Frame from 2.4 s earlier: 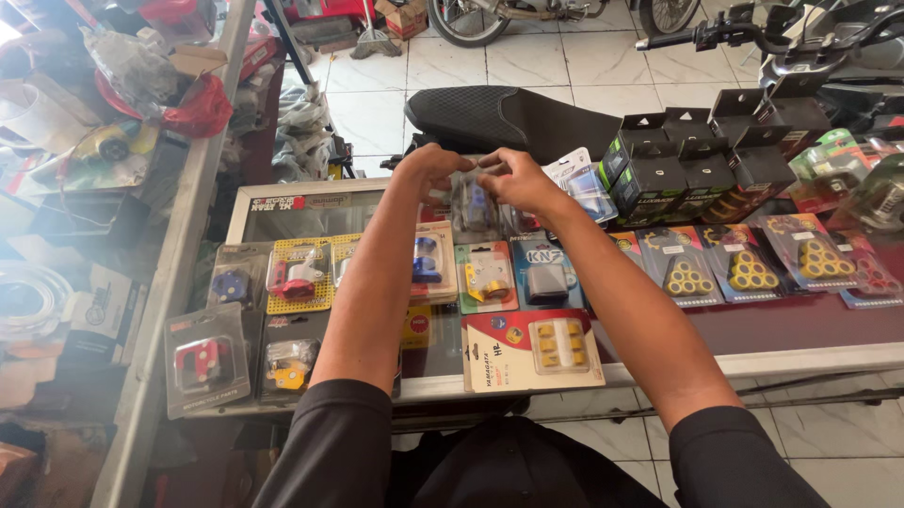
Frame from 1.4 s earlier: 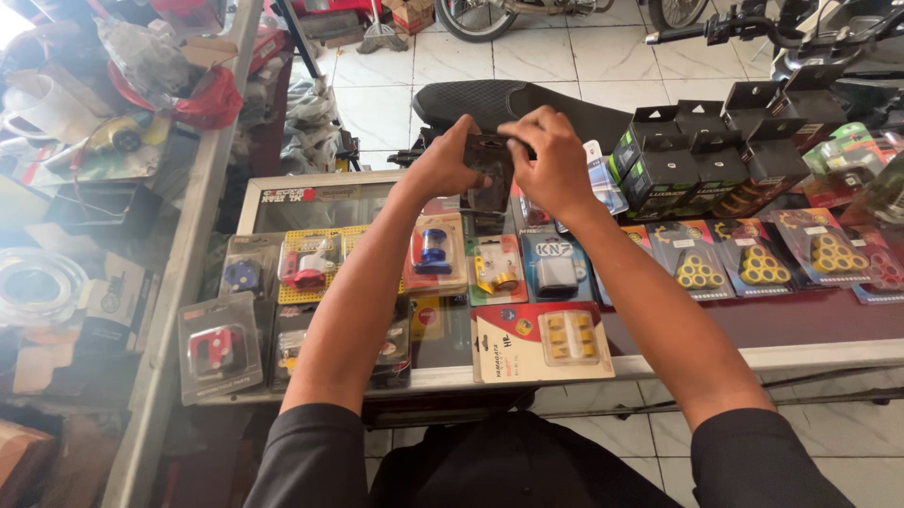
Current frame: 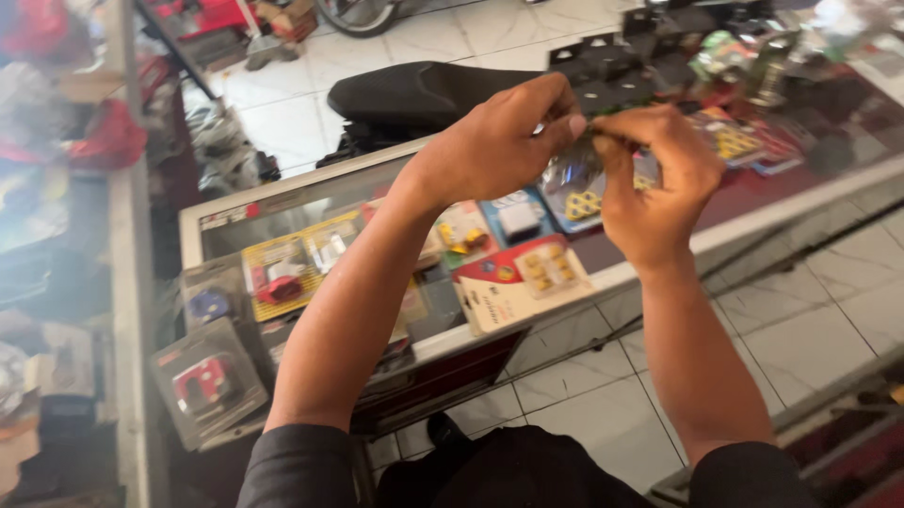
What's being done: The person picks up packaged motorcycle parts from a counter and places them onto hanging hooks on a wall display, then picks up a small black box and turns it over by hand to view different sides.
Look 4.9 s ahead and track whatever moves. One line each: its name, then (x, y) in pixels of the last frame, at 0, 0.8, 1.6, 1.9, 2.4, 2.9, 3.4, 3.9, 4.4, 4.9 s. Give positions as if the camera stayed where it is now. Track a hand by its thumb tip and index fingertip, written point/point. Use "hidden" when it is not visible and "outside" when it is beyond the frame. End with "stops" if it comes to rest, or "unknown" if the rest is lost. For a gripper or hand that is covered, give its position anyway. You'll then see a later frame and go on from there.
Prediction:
dark clear blister pack with a blue-black part: (576, 162) (740, 368) outside outside outside outside outside outside hidden hidden
left hand: (575, 126)/(557, 120) (760, 345)/(747, 336) outside outside outside outside outside unknown
right hand: (603, 126)/(605, 128) (775, 356)/(794, 352) outside outside outside outside outside outside unknown

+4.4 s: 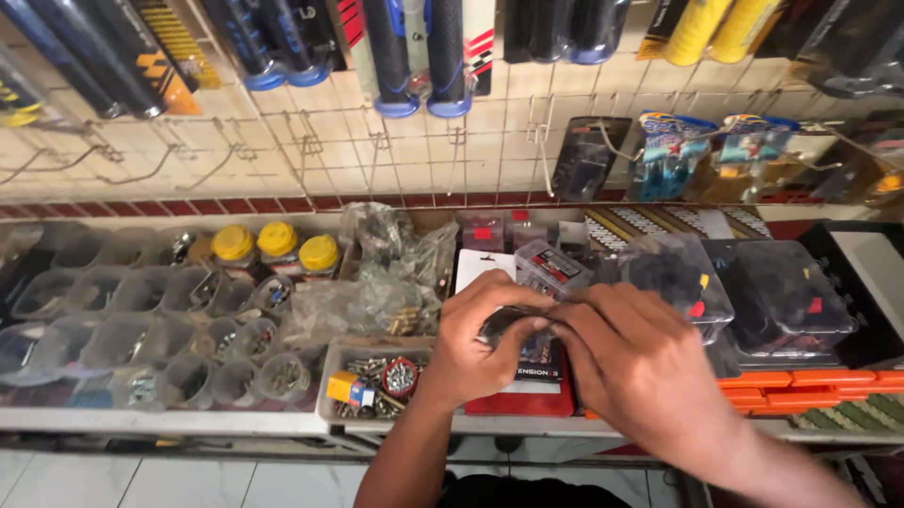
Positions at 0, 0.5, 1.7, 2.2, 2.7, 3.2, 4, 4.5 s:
dark clear blister pack with a blue-black part: (525, 336) (526, 236) (524, 181) (521, 153) (523, 163) (528, 214) (616, 168) (610, 167)
left hand: (535, 318)/(541, 302) (542, 220)/(537, 202) (524, 158)/(525, 152) (514, 124)/(511, 113) (519, 135)/(516, 127) (500, 126)/(547, 147) (602, 143)/(605, 111) (611, 136)/(610, 130)
right hand: (567, 331)/(561, 315) (568, 225)/(567, 208) (563, 158)/(558, 148) (555, 133)/(548, 112) (555, 136)/(551, 123) (585, 174)/(568, 169) (679, 127)/(657, 123) (657, 122)/(642, 118)

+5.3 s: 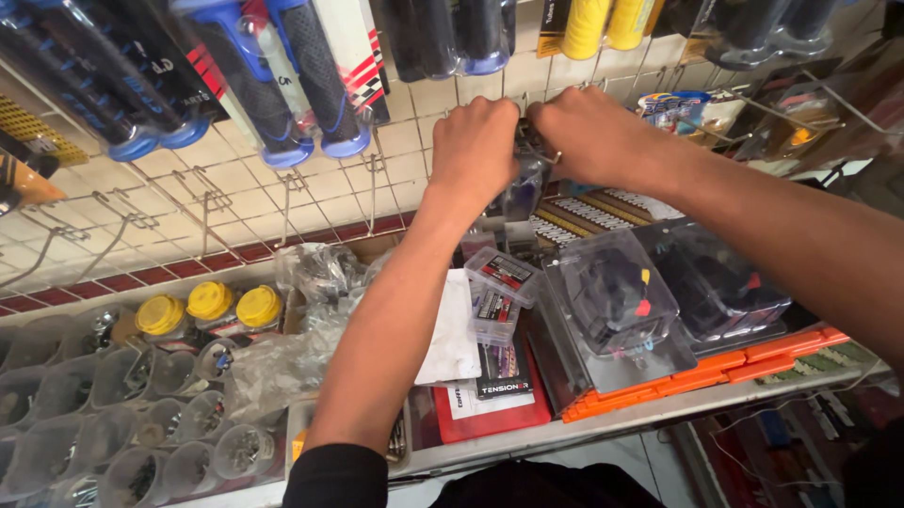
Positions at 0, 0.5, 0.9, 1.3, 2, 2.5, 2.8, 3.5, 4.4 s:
dark clear blister pack with a blue-black part: (523, 172) (524, 174) (530, 177) (543, 183) (543, 183) hidden hidden hidden hidden
left hand: (500, 154)/(502, 131) (499, 159)/(499, 137) (503, 157)/(502, 135) (523, 184)/(516, 155) (467, 386)/(457, 361) outside outside outside unknown
right hand: (551, 165)/(552, 135) (560, 156)/(543, 126) (569, 156)/(550, 123) (600, 200)/(594, 157) (529, 440)/(514, 385) outside outside outside unknown

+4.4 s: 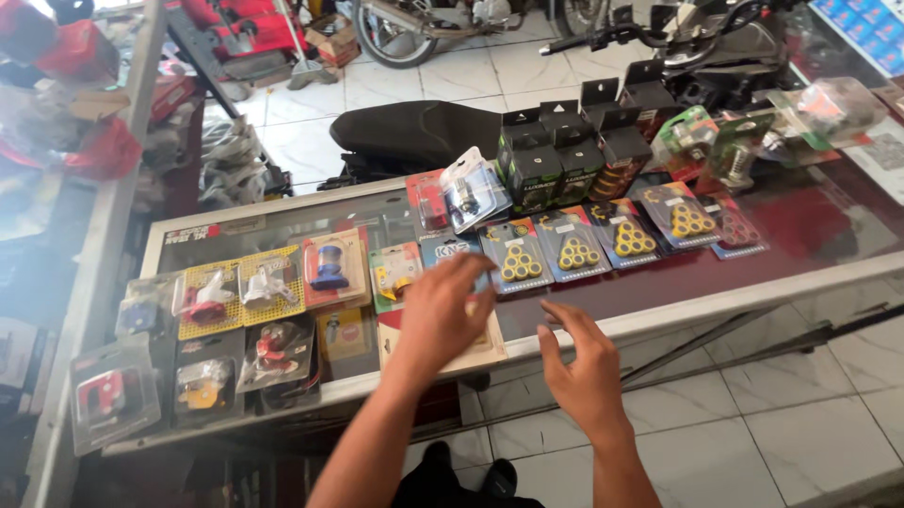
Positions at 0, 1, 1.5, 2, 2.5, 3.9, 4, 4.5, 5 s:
red-carded blister pack with a red part: (428, 202) (413, 204) (409, 204) (406, 206) (408, 198) (424, 171) (424, 172) (427, 175) (453, 212)
cream and red card of yellow roller weights: (459, 343) (459, 343) (459, 343) (459, 343) (459, 343) (466, 330) (466, 329) (427, 335) (430, 352)
left hand: (495, 288)/(493, 269) (441, 236)/(442, 205) (434, 239)/(430, 206) (428, 235)/(423, 208) (427, 227)/(421, 197) (445, 214)/(433, 164) (445, 214)/(433, 164) (447, 219)/(436, 168) (471, 256)/(467, 199)
right hand: (542, 329)/(544, 301) (472, 271)/(443, 217) (469, 249)/(452, 224) (472, 248)/(451, 220) (471, 249)/(450, 219) (488, 366)/(485, 300) (487, 365)/(486, 300) (447, 372)/(448, 310) (503, 299)/(510, 265)

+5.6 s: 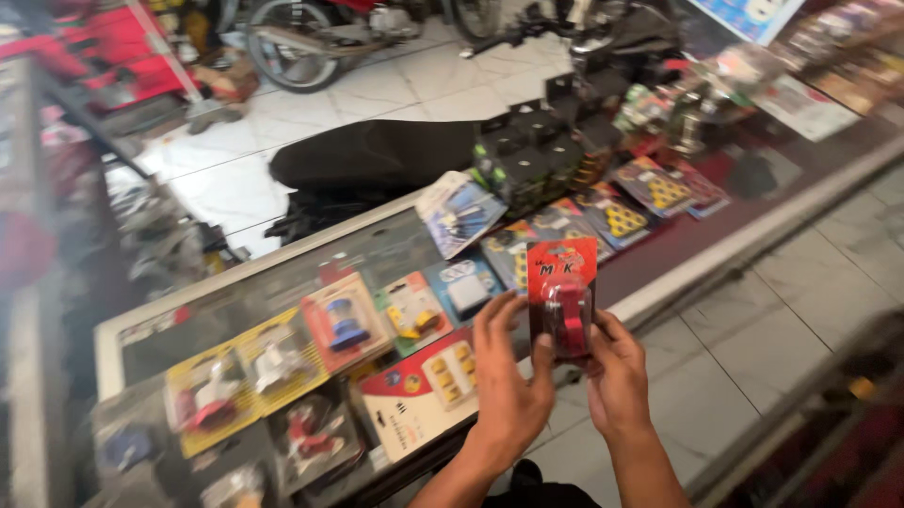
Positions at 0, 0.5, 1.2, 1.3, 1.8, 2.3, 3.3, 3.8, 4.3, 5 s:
red-carded blister pack with a red part: (562, 299) (634, 377) outside outside outside outside hidden hidden hidden hidden
left hand: (545, 337)/(521, 293) (626, 331)/(620, 305) outside outside outside outside unknown
right hand: (593, 327)/(580, 309) (658, 410)/(643, 390) outside outside outside outside unknown

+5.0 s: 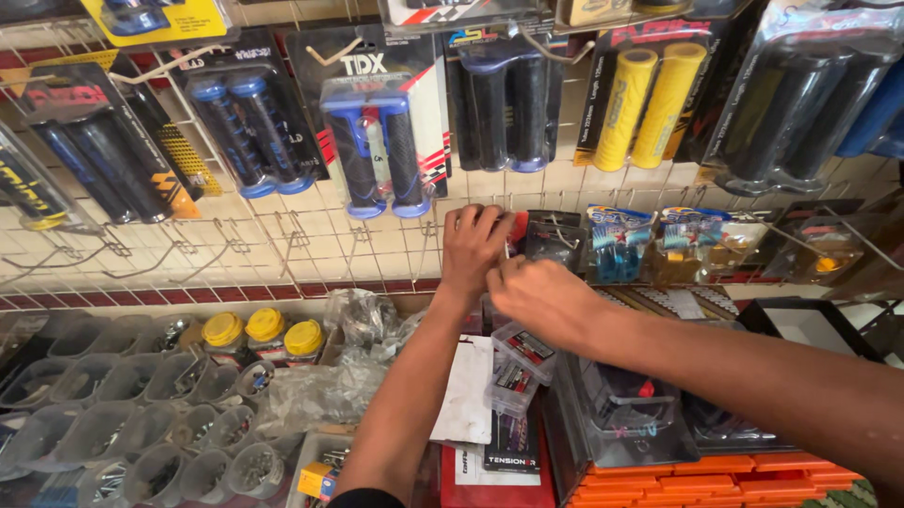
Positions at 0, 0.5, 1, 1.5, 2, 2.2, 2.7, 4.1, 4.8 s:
red-carded blister pack with a red part: (514, 237) (513, 237) (494, 244) (466, 268) hidden hidden hidden hidden hidden
left hand: (508, 239)/(511, 213) (506, 238)/(506, 210) (495, 262)/(493, 231) (439, 385)/(427, 363) outside outside outside unknown
right hand: (523, 296)/(516, 285) (520, 293)/(511, 277) (524, 324)/(499, 274) (467, 434)/(450, 380) outside outside outside outside unknown

